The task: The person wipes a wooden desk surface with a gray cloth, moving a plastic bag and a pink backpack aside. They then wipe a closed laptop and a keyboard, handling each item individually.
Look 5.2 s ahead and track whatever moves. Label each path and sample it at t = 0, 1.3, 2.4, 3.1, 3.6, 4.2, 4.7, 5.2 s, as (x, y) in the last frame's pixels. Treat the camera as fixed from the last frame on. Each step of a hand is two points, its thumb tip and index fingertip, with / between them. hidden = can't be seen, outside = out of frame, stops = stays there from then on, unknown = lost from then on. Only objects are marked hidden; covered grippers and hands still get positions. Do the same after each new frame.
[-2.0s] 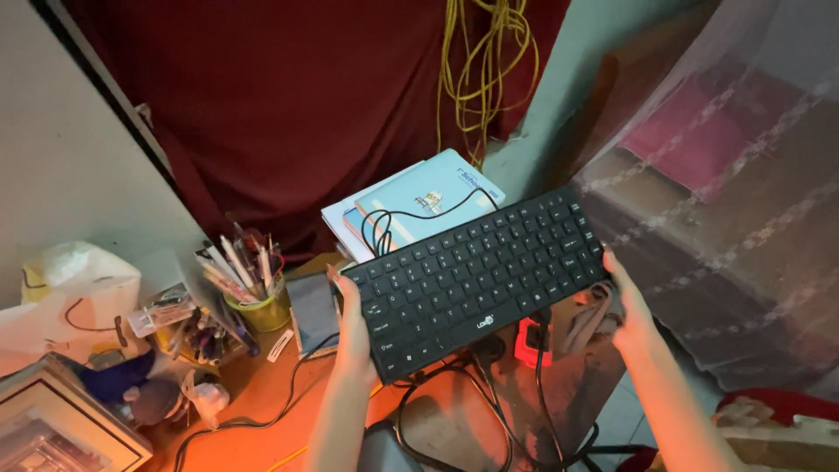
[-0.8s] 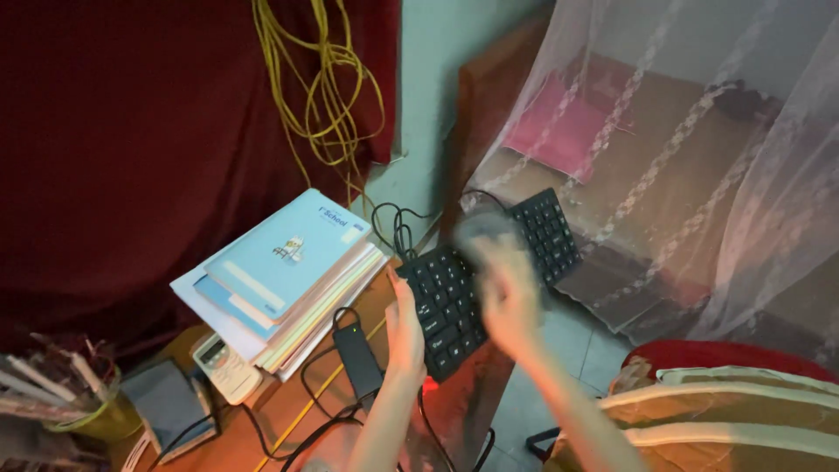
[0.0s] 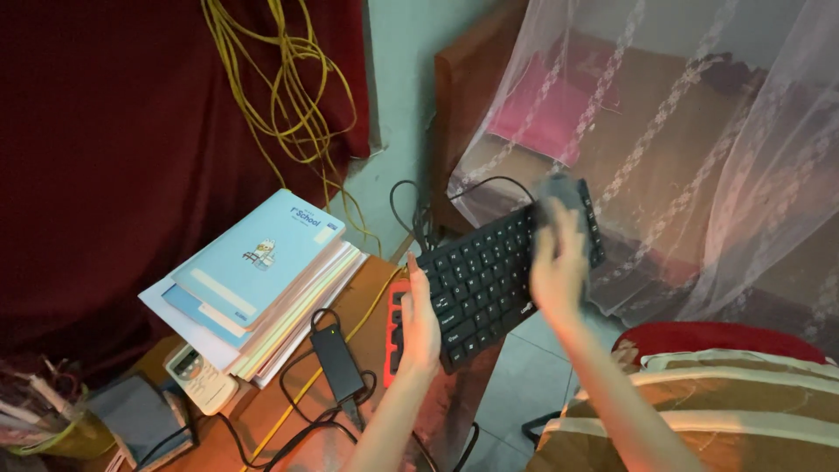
black keyboard: (505, 273) (451, 320) (414, 329) (435, 333) (512, 294) (482, 329) (476, 331) (473, 331)
gray cloth: (561, 216) (454, 273) (492, 274) (530, 270) (439, 348) (577, 256) (524, 255) (437, 323)
left hand: (413, 272)/(418, 264) (347, 327)/(384, 317) (304, 356)/(303, 335) (329, 340)/(369, 320) (374, 310)/(407, 298) (351, 340)/(393, 323) (376, 334)/(403, 319) (399, 328)/(432, 329)
right hand: (541, 235)/(546, 203) (458, 301)/(444, 270) (477, 309)/(480, 275) (521, 302)/(530, 276) (395, 377)/(373, 358) (552, 276)/(537, 237) (540, 297)/(524, 258) (450, 363)/(428, 339)

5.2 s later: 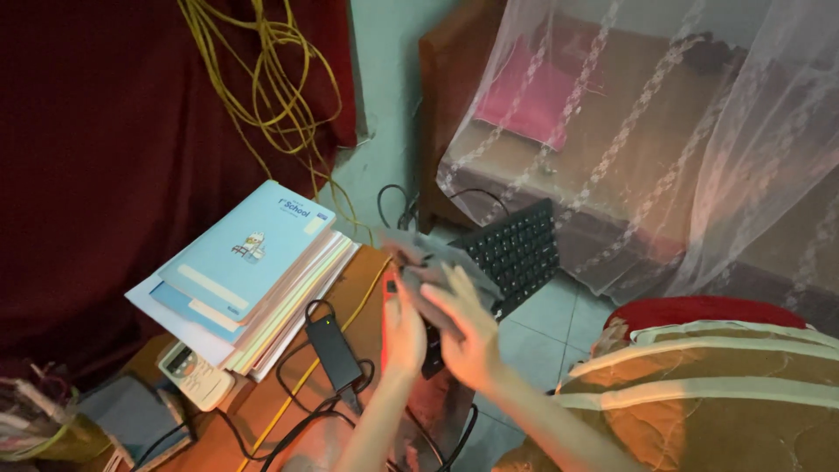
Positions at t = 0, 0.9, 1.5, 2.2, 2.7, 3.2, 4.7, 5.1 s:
black keyboard: (475, 282) (450, 266) (267, 260) (165, 291) (148, 302) (151, 277) (129, 272) (220, 219)
gray cloth: (439, 273) (449, 231) (394, 175) (385, 159) (298, 170) (328, 184) (380, 158) (339, 203)
left hand: (402, 278)/(435, 281) (347, 276)/(362, 265) (152, 339)/(184, 314) (2, 384)/(61, 353) outside outside/(45, 331) outside/(35, 337) (72, 260)/(140, 253)
right hand: (452, 312)/(430, 287) (475, 276)/(458, 238) (407, 193)/(395, 167) (376, 155)/(370, 138) (292, 189)/(272, 177) (320, 209)/(291, 191) (372, 161)/(369, 144) (335, 223)/(322, 210)

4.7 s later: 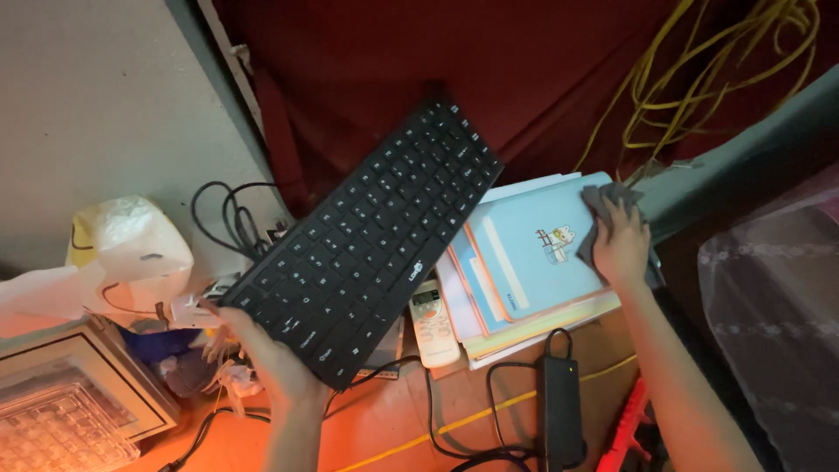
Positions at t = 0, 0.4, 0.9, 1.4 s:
black keyboard: (363, 244) (466, 232) (543, 248) (540, 239)
gray cloth: (607, 223) (568, 264) (578, 316) (579, 295)
left hand: (225, 311)/(262, 268) (349, 226)/(383, 230) (453, 200)/(454, 215) (440, 207)/(435, 239)
right hand: (597, 221)/(603, 201) (549, 281)/(544, 261) (589, 270)/(578, 291) (576, 251)/(580, 271)

